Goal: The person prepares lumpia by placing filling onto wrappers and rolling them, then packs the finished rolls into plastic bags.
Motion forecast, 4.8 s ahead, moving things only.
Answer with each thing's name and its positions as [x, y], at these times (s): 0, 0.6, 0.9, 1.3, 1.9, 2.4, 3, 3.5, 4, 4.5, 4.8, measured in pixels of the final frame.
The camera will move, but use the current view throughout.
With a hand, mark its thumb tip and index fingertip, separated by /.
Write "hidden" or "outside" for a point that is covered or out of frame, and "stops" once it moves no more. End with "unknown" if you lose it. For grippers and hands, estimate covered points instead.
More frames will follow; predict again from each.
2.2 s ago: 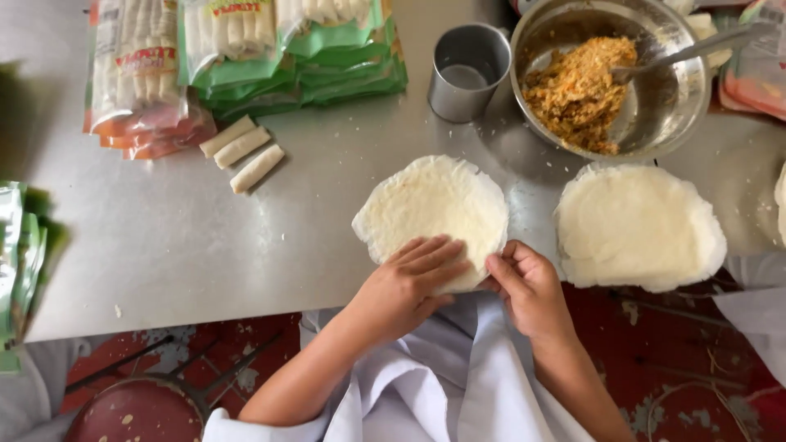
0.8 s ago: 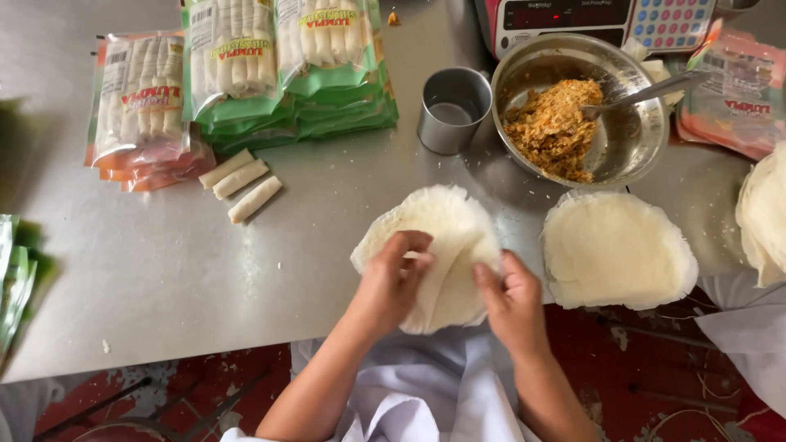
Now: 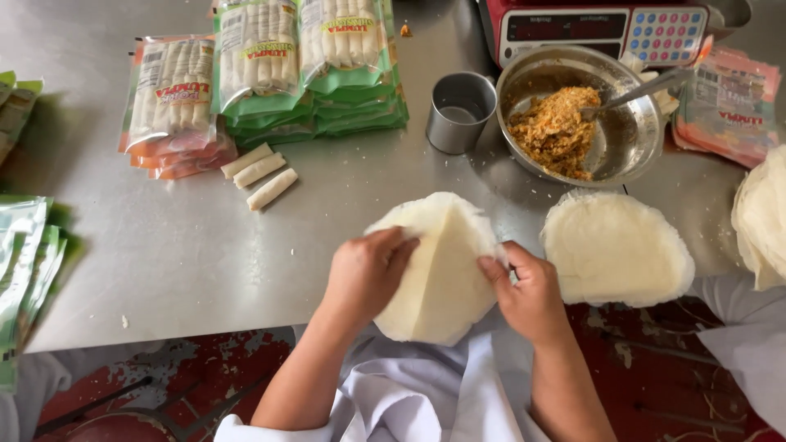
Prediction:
thin round lumpia wrapper: [418, 264] [388, 245] [309, 246] [420, 243] [425, 245] [420, 248] [420, 249] [419, 249] [420, 252] [435, 273] [434, 245]
thin round lumpia wrapper: [461, 276] [432, 246] [421, 245] hidden hidden hidden hidden hidden hidden [418, 219] [418, 219]
left hand: [416, 253]/[411, 254] [387, 202]/[369, 222] [259, 229]/[266, 212] [445, 293]/[436, 269] [464, 286]/[459, 281] [454, 263]/[452, 270] [477, 266]/[457, 265] [456, 249]/[448, 259] [452, 258]/[453, 250] [457, 274]/[448, 251] [451, 260]/[468, 252]
right hand: [474, 265]/[476, 266] [468, 226]/[488, 190] [428, 239]/[427, 211] [492, 275]/[480, 244] [482, 274]/[480, 268] [477, 275]/[480, 270] [472, 273]/[478, 268] [467, 278]/[465, 274] [466, 267]/[457, 269] [472, 260]/[463, 255] [448, 269]/[467, 236]

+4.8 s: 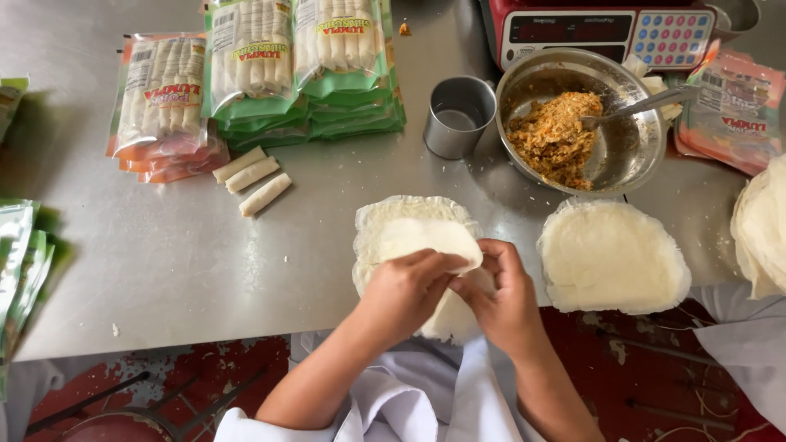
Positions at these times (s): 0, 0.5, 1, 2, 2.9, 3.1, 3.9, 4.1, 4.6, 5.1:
thin round lumpia wrapper: [430, 255] [434, 280] [441, 261] [438, 286] [346, 249] [455, 257] [435, 251] [415, 258] [395, 245] [394, 244]
thin round lumpia wrapper: hidden hidden [471, 294] [477, 298] [543, 267] [609, 255] stops
left hand: [447, 271]/[464, 264] [441, 262]/[445, 255] [443, 257]/[441, 261] [446, 255]/[442, 252] [326, 221]/[335, 221] [467, 280]/[481, 233] [449, 301]/[460, 305] [370, 275]/[382, 286] [436, 277]/[434, 262] [437, 280]/[432, 279]
right hand: [444, 280]/[463, 246] [471, 263]/[466, 265] [486, 257]/[478, 277] [498, 251]/[487, 264] [575, 266]/[567, 252] [468, 279]/[485, 245] [464, 290]/[455, 267] [457, 285]/[449, 249] [469, 287]/[453, 251] [473, 273]/[459, 265]

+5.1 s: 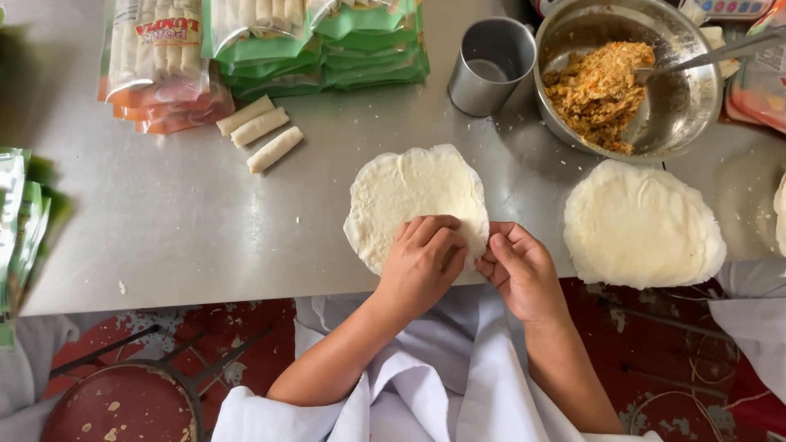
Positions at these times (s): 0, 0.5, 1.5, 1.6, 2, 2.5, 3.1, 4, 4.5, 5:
thin round lumpia wrapper: [415, 209] [429, 214] [425, 214] [427, 222] [432, 221] [444, 241] [447, 249] [344, 240] [359, 231] [430, 225]
thin round lumpia wrapper: hidden hidden hidden hidden [486, 252] [496, 261] [495, 254] [603, 244] [664, 230] [664, 230]
left hand: [462, 249]/[456, 248] [459, 239]/[457, 250] [465, 258]/[460, 256] [444, 245]/[442, 244] [423, 232]/[430, 214] [444, 240]/[452, 234] [448, 227]/[430, 243] [308, 196]/[309, 178] [356, 195]/[341, 182] [449, 225]/[452, 189]
right hand: [498, 242]/[482, 233] [484, 243]/[474, 242] [478, 246]/[470, 250] [480, 245]/[468, 250] [487, 245]/[486, 231] [493, 228]/[491, 228] [511, 226]/[500, 235] [682, 203]/[663, 197] [526, 239]/[503, 219] [487, 236]/[461, 223]

